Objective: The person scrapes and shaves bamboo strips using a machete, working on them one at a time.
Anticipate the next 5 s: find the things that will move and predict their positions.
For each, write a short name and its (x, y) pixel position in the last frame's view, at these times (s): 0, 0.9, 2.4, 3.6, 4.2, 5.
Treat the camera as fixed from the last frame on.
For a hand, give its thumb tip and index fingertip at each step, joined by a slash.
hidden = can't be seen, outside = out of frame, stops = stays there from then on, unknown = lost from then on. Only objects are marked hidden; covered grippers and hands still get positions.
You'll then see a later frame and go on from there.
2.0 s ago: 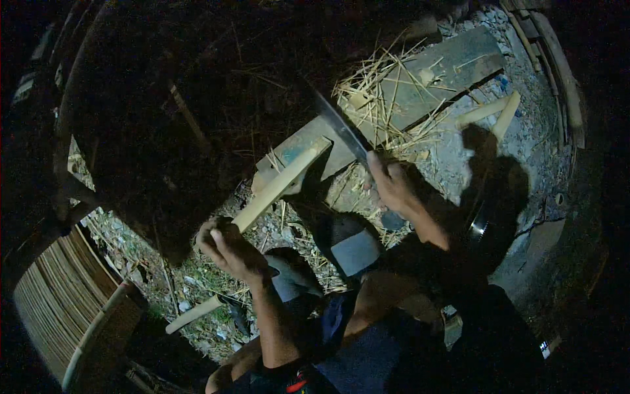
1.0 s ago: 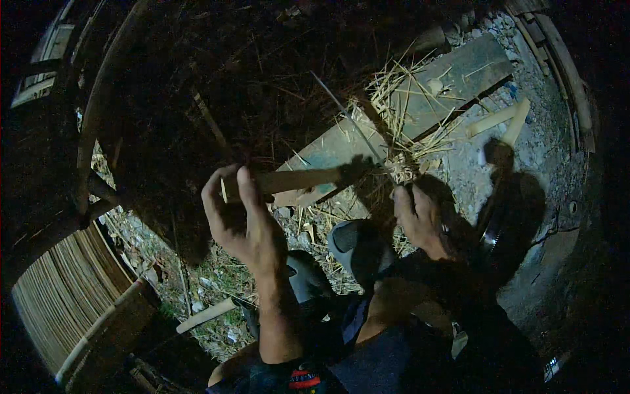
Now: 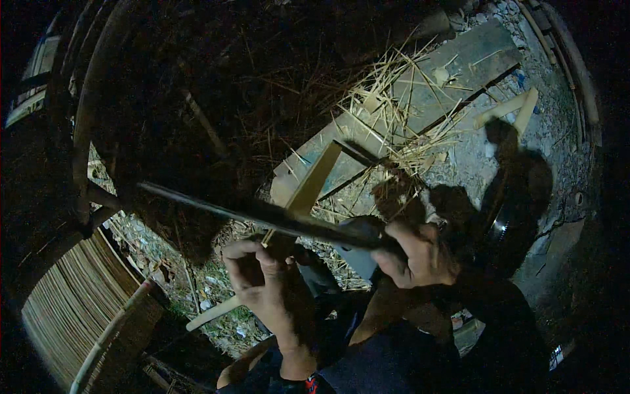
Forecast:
machete: (276, 219) (261, 235) (270, 221) (350, 173) (274, 219) (321, 176)
bamboo strip: (303, 193) (291, 207) (295, 213) (287, 211) (272, 192) (273, 191)
left hand: (262, 247)/(251, 247) (264, 269)/(251, 259) (266, 280)/(257, 273) (261, 259)/(249, 256) (237, 244)/(224, 236) (238, 243)/(228, 235)
right hand: (377, 255)/(386, 232) (353, 258)/(367, 228) (370, 247)/(389, 235) (408, 206)/(419, 205) (367, 252)/(382, 233) (386, 213)/(405, 214)

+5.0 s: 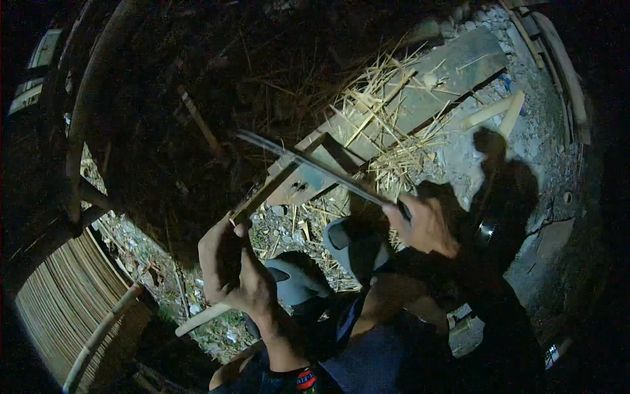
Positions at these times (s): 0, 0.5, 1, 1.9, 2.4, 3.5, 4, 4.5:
machete: (323, 171) (340, 144) (349, 163) (336, 160) (337, 139) (312, 156) (303, 168) (322, 158)
bamboo strip: (278, 178) (215, 156) hidden hidden hidden hidden hidden hidden
bamboo strip: hidden hidden hidden (337, 56) (241, 191) (262, 198) (259, 204) (271, 202)
left hand: (241, 228)/(231, 220) (153, 204)/(154, 195) (208, 182)/(207, 184) (216, 153)/(232, 125) (178, 212)/(217, 203) (225, 219)/(232, 215) (213, 225)/(220, 218) (226, 230)/(232, 220)
right hand: (386, 208)/(404, 210) (368, 180)/(388, 173) (397, 174)/(416, 160) (401, 162)/(408, 151) (378, 185)/(385, 159) (331, 175)/(354, 179) (332, 189)/(348, 189) (355, 185)/(369, 182)

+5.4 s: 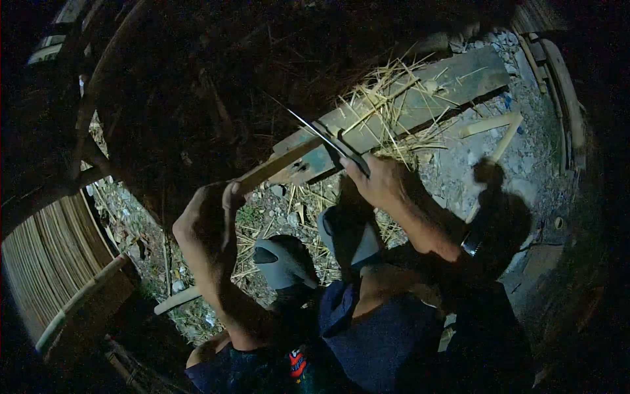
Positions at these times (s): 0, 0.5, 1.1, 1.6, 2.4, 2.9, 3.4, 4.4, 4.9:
machete: (320, 135) (245, 170) (280, 161) (328, 145) (295, 146) (259, 177) (283, 168) (324, 170) (327, 172)
bamboo strip: (278, 164) (289, 163) (288, 164) (288, 160) (280, 150) (270, 150) (262, 156) stops
left hand: (233, 186)/(229, 189) (246, 201)/(242, 195) (238, 201)/(237, 192) (247, 200)/(242, 196) (239, 182)/(228, 179) (220, 181)/(216, 179) (220, 185)/(210, 186) (220, 186)/(210, 189) (207, 186)/(203, 185)
right hand: (347, 163)/(360, 166) (321, 210)/(338, 200) (350, 195)/(367, 197) (378, 182)/(395, 187) (364, 195)/(378, 197) (344, 212)/(361, 206) (359, 211)/(377, 206) (380, 208)/(396, 208) (386, 202)/(398, 202)

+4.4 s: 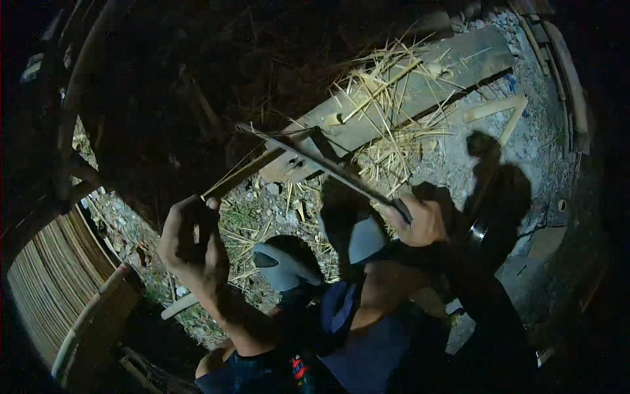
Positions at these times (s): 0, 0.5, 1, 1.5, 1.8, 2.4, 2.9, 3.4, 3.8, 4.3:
machete: (323, 165) (325, 167) (348, 147) (370, 121) (381, 117) (276, 171) (301, 150) (313, 143) (328, 140) (339, 132)
bamboo strip: (256, 165) (251, 162) (254, 166) (282, 131) (242, 142) (294, 147) (286, 148) (280, 146) (288, 150) (294, 139)
left hand: (207, 200)/(196, 203) (194, 199)/(190, 197) (217, 196)/(211, 198) (260, 145)/(265, 114) (214, 159)/(186, 117) (269, 199)/(232, 183) (266, 189)/(229, 178) (256, 187)/(217, 178) (259, 191)/(224, 179) (247, 196)/(217, 173)
right hand: (386, 204)/(403, 201) (392, 197)/(404, 196) (406, 200)/(408, 192) (415, 187)/(422, 192) (418, 191)/(422, 188) (362, 221)/(371, 203) (363, 199)/(381, 191) (366, 183)/(381, 181) (376, 176)/(393, 183) (387, 184)/(401, 189)

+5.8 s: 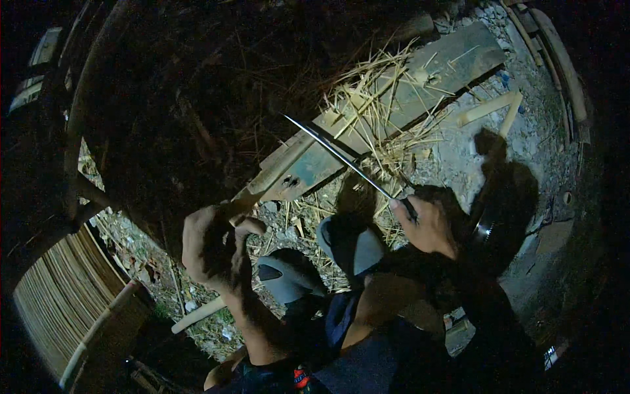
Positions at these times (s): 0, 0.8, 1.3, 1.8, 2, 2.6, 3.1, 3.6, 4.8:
machete: (346, 162) (294, 153) (298, 155) (264, 173) (312, 154) (333, 149) (333, 149) (335, 159) (293, 128)
bamboo strip: (269, 178) (258, 168) (246, 170) hidden hidden hidden hidden hidden hidden
bamboo strip: (509, 117) (509, 117) (509, 117) (509, 117) (509, 117) (509, 117) (305, 162) (210, 194) (251, 161)
left hand: (239, 213)/(216, 202) (216, 205)/(212, 205) (203, 203)/(194, 202) (177, 201)/(173, 202) (206, 178)/(204, 179) (191, 187)/(176, 185) (176, 167)/(222, 110) (169, 252)/(202, 210) (257, 235)/(257, 233)
right hand: (396, 204)/(410, 209) (367, 207)/(385, 204) (387, 191)/(399, 196) (362, 204)/(378, 191) (382, 206)/(398, 189) (472, 138)/(479, 136) (379, 182)/(380, 170) (383, 214)/(393, 182) (351, 182)/(351, 177)

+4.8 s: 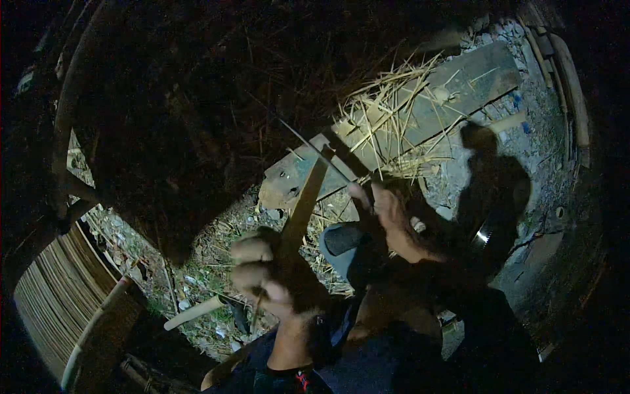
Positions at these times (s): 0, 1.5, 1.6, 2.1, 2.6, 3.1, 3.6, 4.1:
machete: (315, 151) (326, 158) (321, 157) (345, 157) (345, 153) (275, 191) (254, 228) (256, 261)
bamboo strip: (296, 225) (311, 249) (301, 260) (277, 205) (267, 178) (258, 260) (298, 249) (318, 222)
left hand: (279, 273)/(273, 264) (268, 274)/(262, 264) (272, 272)/(265, 262) (231, 232)/(217, 241) (261, 174)/(254, 153) (220, 236)/(212, 214) (236, 258)/(213, 232) (252, 273)/(247, 236)
right hand: (360, 196)/(359, 191) (355, 174)/(373, 184) (356, 178)/(375, 189) (379, 180)/(386, 191) (381, 181)/(387, 184) (343, 213)/(357, 211) (339, 240)/(355, 230) (339, 269)/(361, 253)

